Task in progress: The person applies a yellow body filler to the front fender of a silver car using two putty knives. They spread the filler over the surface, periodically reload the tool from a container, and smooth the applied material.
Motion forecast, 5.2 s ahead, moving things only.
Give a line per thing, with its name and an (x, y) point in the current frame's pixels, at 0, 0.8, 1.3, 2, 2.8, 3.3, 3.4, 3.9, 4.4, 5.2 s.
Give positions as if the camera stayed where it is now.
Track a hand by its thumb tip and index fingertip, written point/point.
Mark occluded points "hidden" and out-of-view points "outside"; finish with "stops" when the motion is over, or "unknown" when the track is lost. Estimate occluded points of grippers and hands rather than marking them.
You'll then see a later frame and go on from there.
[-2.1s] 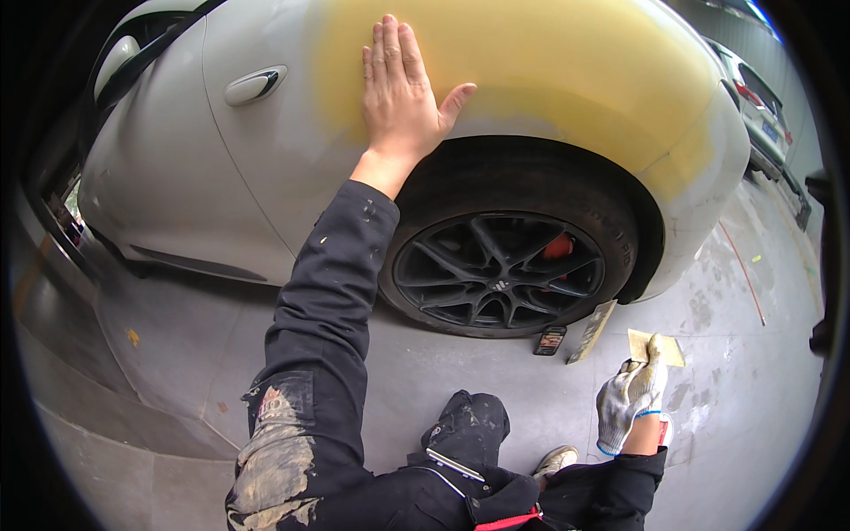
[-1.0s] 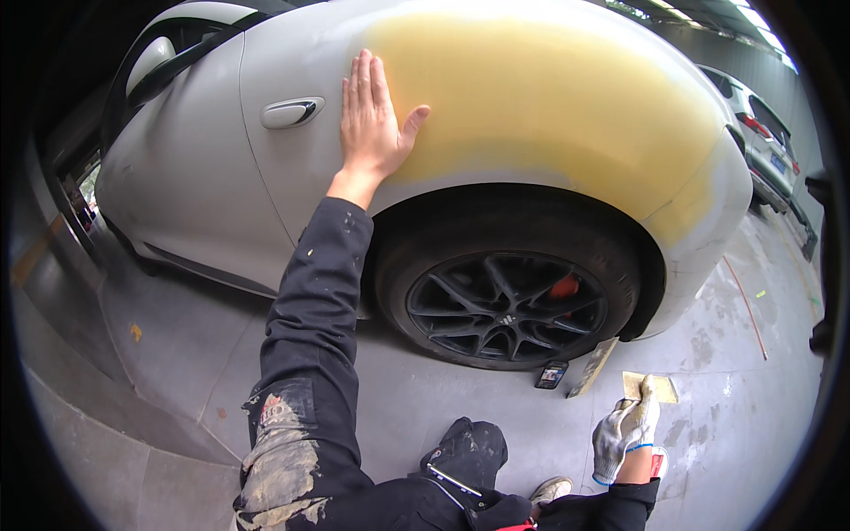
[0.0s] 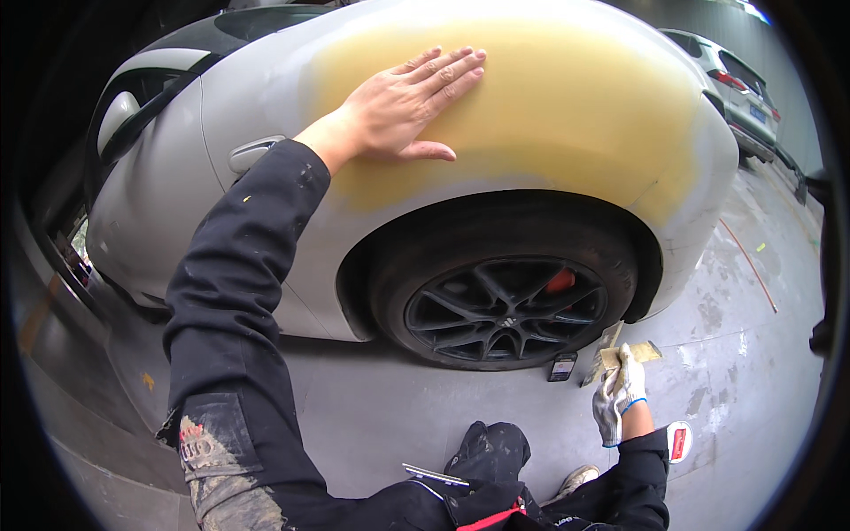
yellow filler-coated putty knife: (631, 354) (626, 371) (624, 371) (626, 381) (630, 384) (624, 380) (627, 383) (687, 437) (633, 447) (630, 463)
left hand: (457, 159)/(481, 69) (353, 199)/(316, 136) (428, 63)/(370, 29) (453, 158)/(381, 110) (461, 468)/(470, 486) (481, 372)/(535, 404) (516, 380)/(553, 405) (603, 480)/(627, 463) (602, 396)/(599, 391) (616, 436)/(620, 430)
right hand: (628, 343)/(620, 351) (623, 361)/(615, 369) (621, 360)/(612, 369) (623, 371)/(614, 381) (628, 374)/(618, 381) (627, 369)/(608, 377) (638, 372)/(618, 376) (685, 426)/(676, 427) (643, 439)/(634, 435) (614, 442)/(612, 450)

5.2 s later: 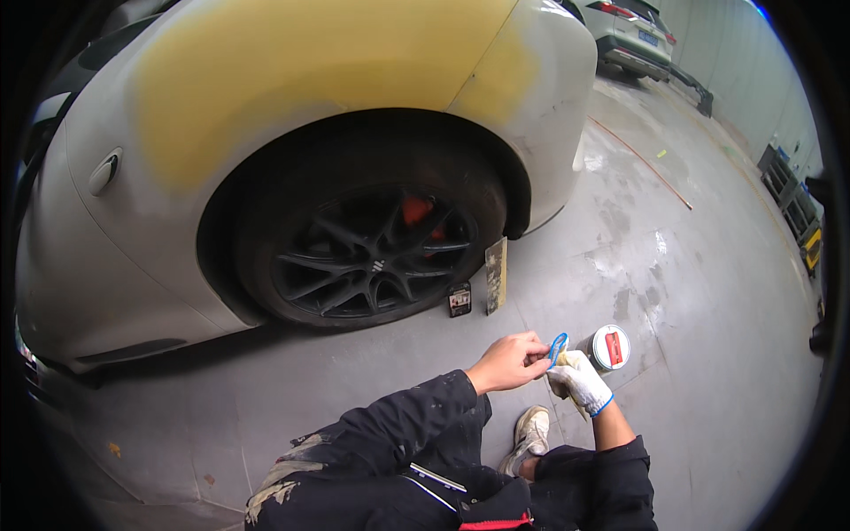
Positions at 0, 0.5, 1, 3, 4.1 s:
yellow filler-coated putty knife: (574, 388) (575, 389) (581, 394) (556, 388) (631, 371)
left hand: (545, 362)/(548, 353) (548, 362)/(556, 350) (526, 319)/(530, 319) (569, 368)/(559, 362) (606, 381)/(615, 362)
right hand: (545, 368)/(546, 378) (552, 356)/(553, 371) (524, 383)/(536, 386) (546, 407)/(541, 404) (627, 383)/(635, 382)

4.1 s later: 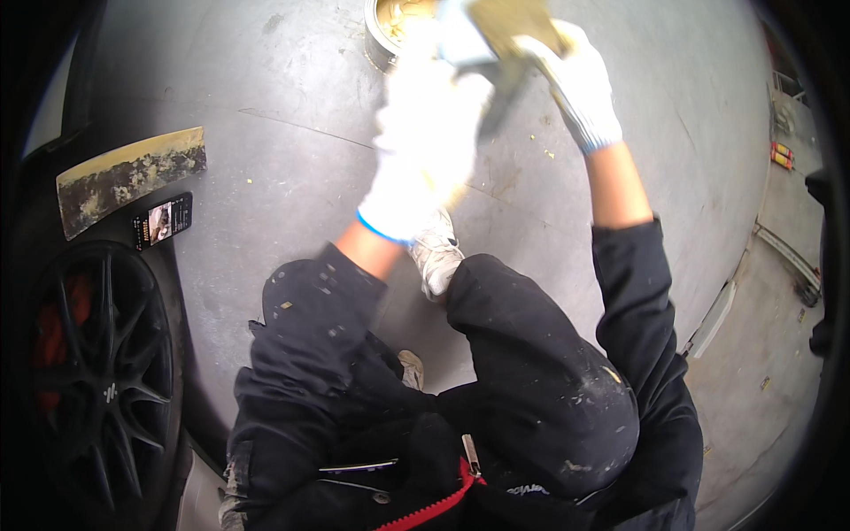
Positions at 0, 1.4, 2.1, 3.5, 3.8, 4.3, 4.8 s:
yellow filler-coated putty knife: (514, 25) (435, 4) outside (432, 14) (439, 19) outside (445, 44)
dark steel putty knife: (499, 96) (544, 315) (599, 365) (310, 81) (306, 79) (376, 38) (276, 72)
round white can lid: (454, 33) (534, 230) stops
left hand: (476, 100)/(464, 48) (512, 328)/(530, 300) (521, 345)/(536, 320) (258, 82)/(270, 70) (260, 81)/(273, 75) (332, 38)/(334, 33) (246, 91)/(251, 98)
right hand: (523, 57)/(536, 40) (449, 9)/outside outside (454, 23)/(431, 21) (480, 18)/(456, 12) (531, 19)/outside (504, 65)/(487, 37)

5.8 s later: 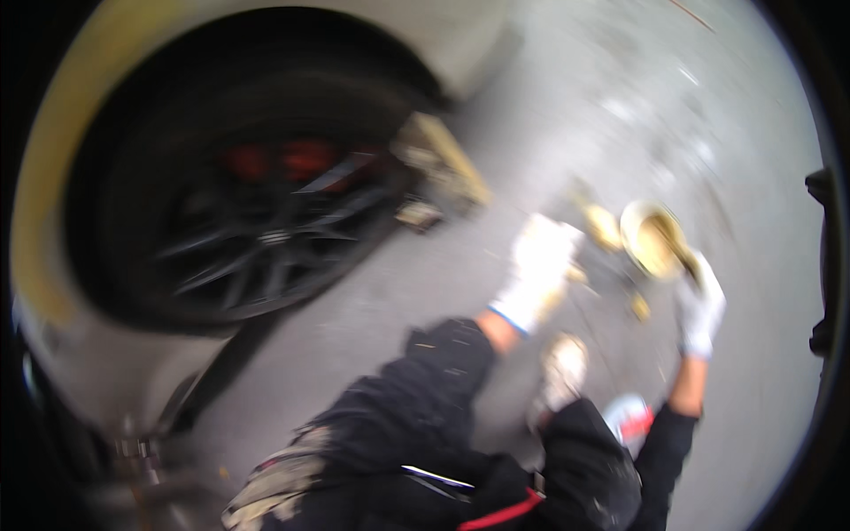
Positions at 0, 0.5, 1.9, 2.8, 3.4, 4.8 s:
yellow filler-coated putty knife: (680, 250) (654, 240) (682, 273) (648, 295) (587, 291) (601, 294)
dark steel putty knife: (594, 239) (562, 245) (617, 212) (634, 331) (598, 328) (610, 320)
red hardener tube: (636, 425) (636, 425) (636, 425) (636, 425) (635, 411) (618, 357)
left hand: (570, 248)/(570, 234) (540, 240)/(539, 245) (604, 212)/(600, 213) (617, 310)/(620, 307) (585, 317)/(577, 324) (602, 321)/(596, 321)
right hand: (681, 269)/(682, 249) (660, 250)/(656, 249) (685, 292)/(692, 269) (651, 336)/(653, 322) (644, 399)/(642, 399) (603, 348)/(615, 362)

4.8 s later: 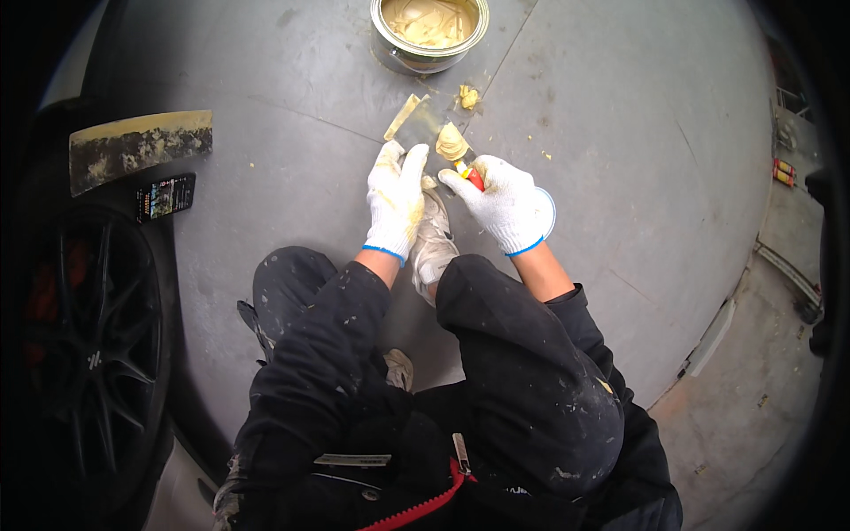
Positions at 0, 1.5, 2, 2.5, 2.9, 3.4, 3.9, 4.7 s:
yellow filler-coated putty knife: (402, 115) (455, 95) (425, 115) (445, 12) (423, 14) (413, 7) outside (446, 99)
dark steel putty knife: (436, 138) (468, 161) (350, 106) (309, 72) (299, 103) (304, 108) (316, 89) (322, 33)
red hardener tube: (471, 178) (522, 220) stops
left hand: (423, 146)/(419, 149) (431, 145)/(436, 135) (322, 76)/(334, 67) (273, 55)/(285, 50) (261, 90)/(273, 81) (266, 97)/(280, 88) (283, 95)/(290, 91) (307, 62)/(296, 41)
right hand: (445, 176)/(475, 182) (498, 137)/(469, 121) (480, 141)/(426, 108) (479, 32)/(465, 12) (442, 13)/(434, 4) (419, 12)/(421, 4) (470, 2)/outside (474, 98)/(471, 56)

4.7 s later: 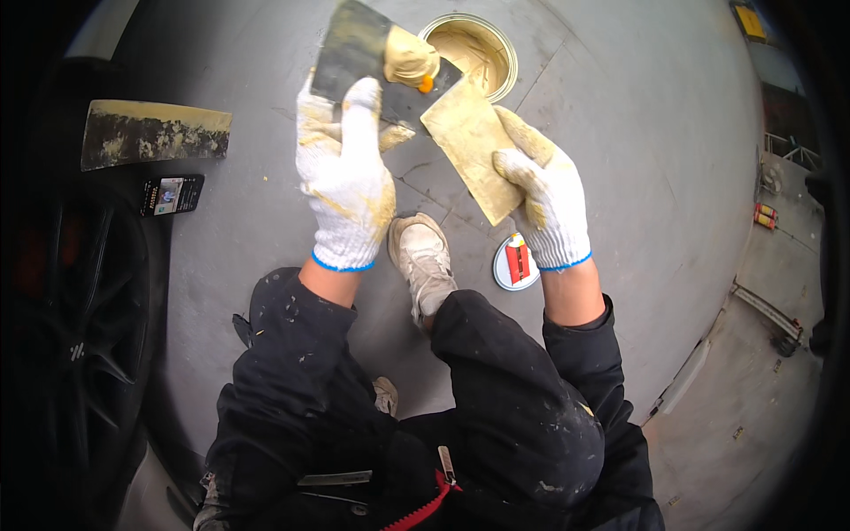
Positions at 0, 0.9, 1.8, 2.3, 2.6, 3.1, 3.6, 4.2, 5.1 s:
yellow filler-coated putty knife: (478, 149) (546, 150) (366, 143) (312, 147) (512, 146) (423, 383) (496, 369) hidden outside
dark steel putty knife: (384, 66) (491, 188) (403, 189) (350, 195) (455, 221) (269, 295) (240, 327) (194, 503) (270, 401)
round white can lid: (518, 263) (518, 263) (542, 166) (463, 50) (463, 76) stops
red hardener tube: (518, 260) (518, 260) (534, 184) (461, 68) (462, 82) stops
left hand: (368, 93)/(355, 68) (466, 174)/(463, 174) (380, 186)/(374, 195) (325, 196)/(335, 177) (398, 213)/(415, 186) (188, 287)/(188, 226) (101, 308)/(122, 244) (149, 504)/(105, 460) (117, 408)/(98, 301)
right hand: (506, 153)/(503, 111) (548, 184)/(543, 160) (503, 187)/(562, 148) (440, 76)/(500, 31) (509, 177)/(469, 123) (439, 423)/(453, 345) (463, 444)/(511, 301) unknown

